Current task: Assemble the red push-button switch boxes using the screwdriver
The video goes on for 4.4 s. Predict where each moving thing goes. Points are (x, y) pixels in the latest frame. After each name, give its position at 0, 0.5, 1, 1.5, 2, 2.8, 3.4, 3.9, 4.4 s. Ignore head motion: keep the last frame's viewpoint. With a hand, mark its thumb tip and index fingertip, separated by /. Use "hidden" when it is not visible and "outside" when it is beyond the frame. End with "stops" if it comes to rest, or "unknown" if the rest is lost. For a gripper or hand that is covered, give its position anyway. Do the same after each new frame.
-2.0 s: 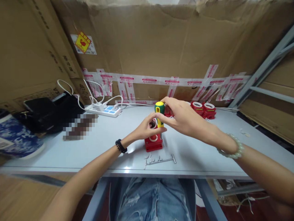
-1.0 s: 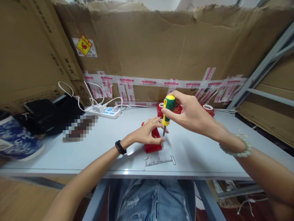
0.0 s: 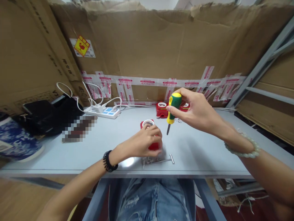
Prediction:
green and yellow screwdriver: (172, 113) (167, 114) (158, 123) stops
red switch box base: (153, 147) (153, 147) (155, 144) (153, 143) (152, 143) (151, 143) (147, 143) stops
white plastic ring: (148, 124) (148, 125) (147, 125) (145, 128) (144, 128) (143, 128) (143, 130) stops
left hand: (162, 151)/(159, 147) (146, 149)/(154, 129) (156, 145)/(154, 124) (153, 143)/(150, 125) (154, 142)/(148, 125) (153, 143)/(148, 124) (162, 137)/(162, 121) (165, 128)/(163, 127) (165, 130)/(161, 126)
right hand: (169, 108)/(173, 105) (163, 111)/(167, 107) (154, 119)/(158, 115) (157, 118)/(160, 113) (157, 119)/(159, 113) (156, 119)/(159, 112) (156, 118)/(163, 116) (155, 117)/(162, 117) (154, 117)/(156, 115)

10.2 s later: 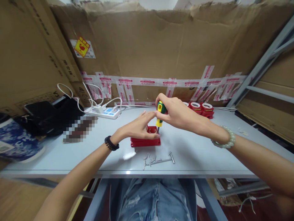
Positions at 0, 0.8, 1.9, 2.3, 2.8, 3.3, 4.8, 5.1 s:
green and yellow screwdriver: (160, 118) (172, 114) (177, 114) (174, 116) (171, 118) (176, 106) (183, 123) (182, 123)
red switch box cover: (148, 135) (152, 138) (146, 133) (146, 133) (146, 133) (147, 133) (166, 115) (165, 114)
red switch box base: (146, 143) (152, 143) (145, 141) stops
white plastic ring: hidden hidden (142, 128) (142, 128) (142, 128) (142, 128) (157, 112) (155, 110)
left hand: (160, 137)/(162, 120) (161, 135)/(157, 134) (166, 159)/(170, 158) (160, 177)/(164, 157) (156, 165)/(167, 163) (145, 139)/(146, 120) (163, 115)/(157, 107) (161, 112)/(157, 104)
right hand: (158, 112)/(158, 108) (170, 107)/(172, 103) (173, 107)/(176, 102) (172, 109)/(174, 104) (170, 113)/(171, 107) (169, 101)/(175, 102) (173, 106)/(179, 116) (174, 107)/(178, 118)

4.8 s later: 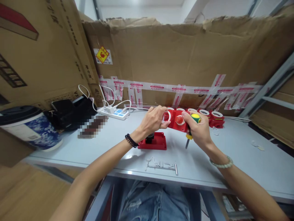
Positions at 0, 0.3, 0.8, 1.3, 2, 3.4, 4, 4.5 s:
green and yellow screwdriver: (192, 130) (190, 130) (188, 124) (175, 139) (179, 136) (181, 134) (174, 141) (182, 134)
red switch box cover: (175, 120) (175, 119) (172, 117) (163, 117) (165, 116) (164, 116) (158, 121) (165, 115)
white plastic ring: (166, 117) (165, 115) (161, 113) (154, 115) (156, 115) (156, 117) (151, 123) (157, 117)
left hand: (171, 120)/(166, 112) (170, 118)/(166, 109) (164, 112)/(161, 108) (154, 105)/(159, 119) (152, 109)/(155, 110) (158, 118)/(152, 112) (150, 114)/(155, 125) (160, 119)/(154, 112)
right hand: (183, 113)/(188, 123) (183, 114)/(187, 125) (175, 115)/(180, 126) (168, 131)/(167, 132) (170, 129)/(171, 130) (170, 128)/(173, 131) (167, 134)/(167, 133) (172, 129)/(172, 126)

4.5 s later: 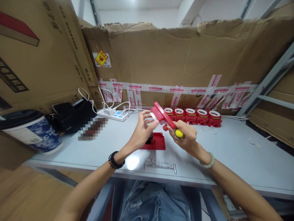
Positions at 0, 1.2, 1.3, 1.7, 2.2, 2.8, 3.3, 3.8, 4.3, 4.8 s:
green and yellow screwdriver: (179, 133) (196, 131) (198, 132) (198, 133) (199, 133) (197, 131) (193, 133) (171, 122) (152, 117) (166, 118)
red switch box cover: (162, 116) (175, 128) (177, 129) (178, 130) (179, 130) (176, 126) (172, 121) (155, 111) (138, 110) (139, 114)
red switch box base: (153, 142) (153, 142) (153, 142) (153, 142) (153, 142) (151, 142) (143, 113) (139, 117) (136, 119) (139, 120)
white plastic ring: (154, 117) (125, 128) stops
black square button plate: (150, 135) (150, 135) (147, 133) (133, 129) (124, 137) stops
left hand: (157, 119)/(152, 113) (148, 135)/(152, 125) (150, 139)/(155, 131) (136, 133)/(138, 127) (121, 136)/(121, 132) (146, 148)/(149, 130) (145, 118)/(138, 113) (138, 114)/(133, 108) (133, 114)/(133, 110) (133, 114)/(135, 109)
right hand: (169, 129)/(169, 126) (177, 119)/(184, 126) (179, 120)/(186, 126) (179, 121)/(183, 128) (180, 121)/(184, 128) (180, 118)/(188, 123) (179, 116)/(185, 121) (161, 109)/(162, 112) (140, 106)/(141, 108) (150, 113)/(153, 115)

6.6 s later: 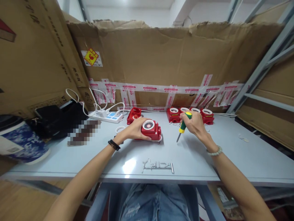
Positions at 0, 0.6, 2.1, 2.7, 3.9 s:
green and yellow screwdriver: (183, 126) (180, 120) (174, 128) (178, 128) (170, 129)
red switch box with white ring: (151, 130) (146, 124) (142, 120) (142, 121) (150, 126)
left hand: (151, 140)/(153, 121) (148, 134)/(147, 118) (145, 130)/(143, 114) (144, 130)/(143, 114) (149, 133)/(150, 119)
right hand: (181, 114)/(182, 119) (186, 111)/(188, 115) (173, 125)/(174, 130) (178, 127)/(178, 128) (161, 132)/(164, 133)

